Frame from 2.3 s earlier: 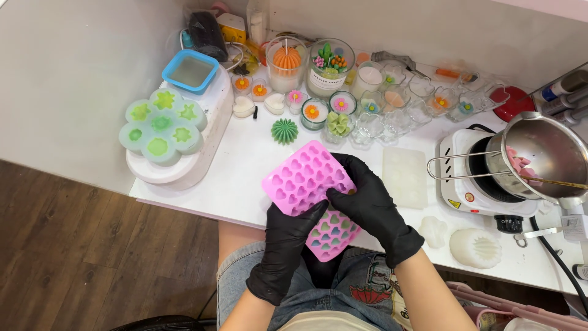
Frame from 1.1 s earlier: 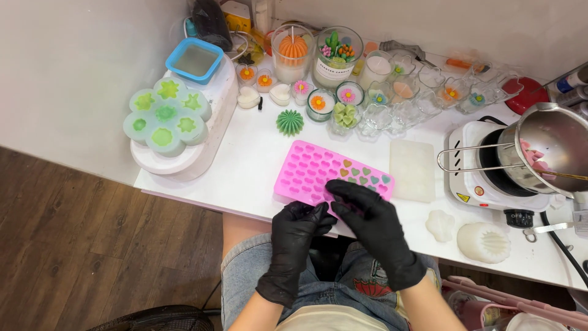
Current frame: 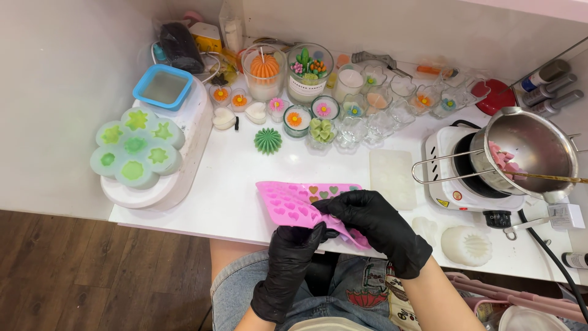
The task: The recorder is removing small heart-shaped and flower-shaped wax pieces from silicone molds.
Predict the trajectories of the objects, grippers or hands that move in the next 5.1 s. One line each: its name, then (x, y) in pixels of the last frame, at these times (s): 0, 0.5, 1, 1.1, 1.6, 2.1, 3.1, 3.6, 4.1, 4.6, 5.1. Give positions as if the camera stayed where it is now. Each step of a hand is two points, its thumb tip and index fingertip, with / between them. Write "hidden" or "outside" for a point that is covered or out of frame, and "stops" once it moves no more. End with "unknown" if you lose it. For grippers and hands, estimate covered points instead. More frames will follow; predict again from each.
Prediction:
pink silicone heart mold: (312, 208) (305, 206) (305, 204) (306, 203) (311, 204) (324, 204) (305, 211) stops
green wax heart: hidden hidden hidden hidden hidden hidden (328, 214) (358, 133) hidden hidden hidden
left hand: (322, 230)/(321, 220) (304, 230)/(299, 225) (305, 230)/(302, 226) (305, 230)/(302, 222) (313, 228)/(303, 226) (297, 221)/(289, 210) (316, 234)/(318, 232) (312, 225)/(301, 209) (320, 222)/(309, 207) (309, 223)/(296, 208) (311, 225)/(304, 214)
right hand: (331, 209)/(322, 206) (357, 156)/(335, 156) (329, 233)/(326, 210) (337, 247)/(330, 221) (346, 151)/(351, 133) (359, 157)/(363, 136) (321, 223)/(316, 203) (347, 140)/(349, 125) (347, 185)/(348, 160) (310, 224)/(311, 192) (334, 197)/(323, 187)

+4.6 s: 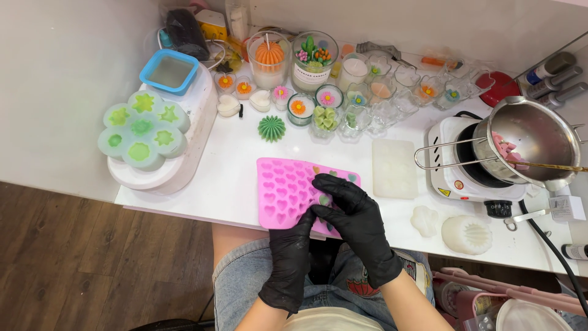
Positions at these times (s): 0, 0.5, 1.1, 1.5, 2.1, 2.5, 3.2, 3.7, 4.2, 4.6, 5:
pink silicone heart mold: (308, 195) (309, 197) (304, 193) (306, 186) (305, 190) (306, 189) (310, 194) (297, 189) (292, 202) (296, 197) (297, 199)
green wax heart: hidden hidden hidden hidden hidden hidden hidden hidden hidden (319, 216) (331, 208)
left hand: (313, 213)/(301, 198) (316, 214)/(309, 204) (295, 202)/(293, 194) (295, 201)/(294, 188) (303, 205)/(295, 189) (304, 207)/(301, 188) (308, 202)/(297, 181) (298, 199)/(296, 185) (303, 221)/(293, 215) (305, 221)/(303, 207) (312, 220)/(311, 207)
right hand: (316, 212)/(317, 181) (340, 187)/(329, 177) (346, 182)/(340, 167) (332, 207)/(314, 193) (321, 199)/(327, 167) (326, 199)/(329, 172) (356, 128)/(364, 97) (324, 201)/(315, 183) (331, 207)/(321, 193) (309, 226)/(312, 196) (324, 216)/(319, 196)

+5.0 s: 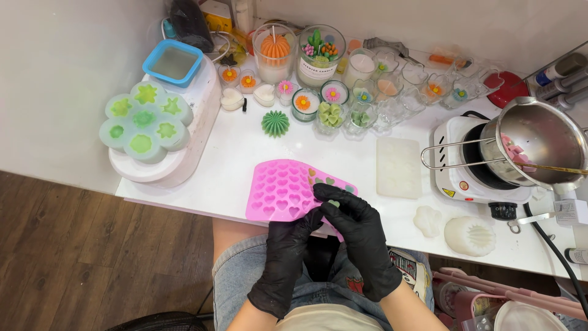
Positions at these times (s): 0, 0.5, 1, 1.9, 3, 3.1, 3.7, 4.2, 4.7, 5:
pink silicone heart mold: (299, 194) (302, 188) (299, 183) (307, 183) (324, 176) (318, 179) (308, 182) (307, 188) (313, 181) (307, 179)
green wax heart: (334, 203) (375, 121) hidden hidden hidden hidden hidden hidden hidden hidden
green wax heart: hidden hidden hidden hidden hidden hidden (347, 194) (364, 153) (382, 112) hidden
left hand: (314, 215)/(313, 202) (310, 211)/(300, 196) (307, 199)/(305, 183) (319, 202)/(319, 191) (321, 192)/(310, 172) (322, 191)/(308, 172) (326, 203)/(321, 185) (328, 206)/(325, 189) (317, 203)/(324, 183) (317, 185)/(316, 173)
right hand: (325, 211)/(321, 191) (363, 126)/(367, 105) (348, 183)/(343, 169) (327, 210)/(332, 186) (352, 161)/(352, 142) (349, 178)/(348, 159) (334, 204)/(340, 175) (344, 192)/(338, 174) (371, 116)/(380, 95) (360, 139)/(365, 116)

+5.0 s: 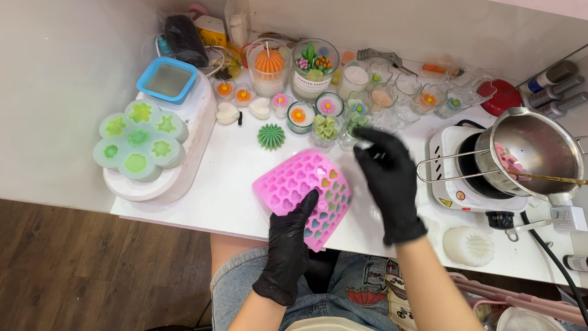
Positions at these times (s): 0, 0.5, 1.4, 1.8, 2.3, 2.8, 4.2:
pink silicone heart mold: (305, 195) (302, 195) (296, 195) (297, 198) (297, 198) (296, 197) (290, 201)
left hand: (314, 201)/(313, 188) (315, 208)/(313, 191) (300, 200)/(302, 183) (298, 202)/(312, 193) (302, 211)/(310, 197) (289, 199)/(309, 190) (290, 203)/(302, 191)
right hand: (357, 153)/(361, 131) (331, 212)/(336, 180) (328, 190)/(332, 163) (324, 199)/(327, 169) (337, 186)/(329, 172) (328, 176)/(325, 165) (323, 209)/(336, 178)

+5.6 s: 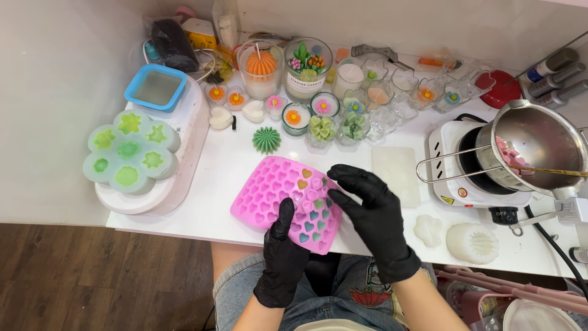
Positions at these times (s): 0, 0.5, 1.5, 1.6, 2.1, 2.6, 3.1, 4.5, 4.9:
pink silicone heart mold: (288, 201) (289, 205) (298, 203) (296, 201) (293, 198) (286, 189) (287, 186) (287, 195) (287, 193)
green wax heart: hidden hidden hidden hidden hidden (335, 172) (368, 133) hidden hidden
left hand: (284, 208)/(298, 189) (287, 213)/(304, 200) (285, 209)/(301, 193) (285, 208)/(300, 192) (282, 202)/(296, 187) (280, 190)/(294, 175) (281, 196)/(293, 179) (303, 206)/(300, 193) (299, 206)/(299, 191)
right hand: (332, 197)/(334, 173) (322, 204)/(329, 174) (341, 196)/(330, 177) (342, 193)/(328, 175) (336, 183)/(319, 176) (335, 181)/(330, 162) (356, 140)/(368, 124) (325, 203)/(329, 181) (332, 197)/(327, 182)

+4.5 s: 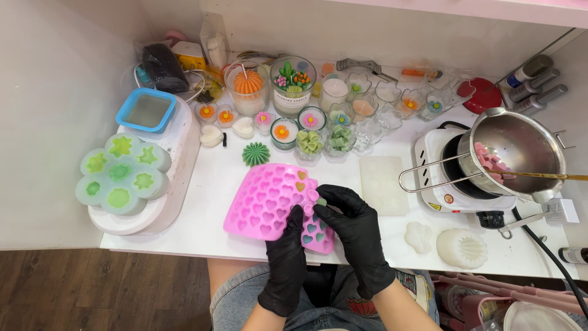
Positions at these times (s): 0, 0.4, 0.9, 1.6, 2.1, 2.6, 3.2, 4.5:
pink silicone heart mold: (280, 206) (281, 203) (278, 202) (279, 214) (281, 222) stops
left hand: (297, 215)/(294, 203) (293, 215)/(293, 201) (277, 213)/(284, 198) (290, 258)/(291, 272) (287, 216)/(290, 194) (291, 210)/(292, 195) (297, 221)/(293, 208) (290, 209)/(290, 190)
right hand: (318, 212)/(321, 190) (325, 205)/(319, 191) (338, 179)/(333, 171) (321, 199)/(320, 180) (317, 208)/(307, 195) (325, 212)/(307, 200) (325, 220)/(310, 211) (313, 203)/(313, 185)

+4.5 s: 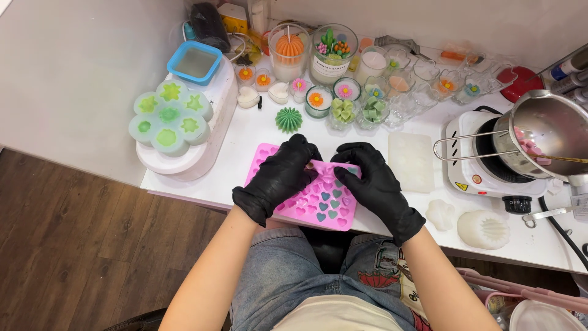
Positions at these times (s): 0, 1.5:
left hand: (313, 177)/(315, 158) (326, 175)/(321, 155)

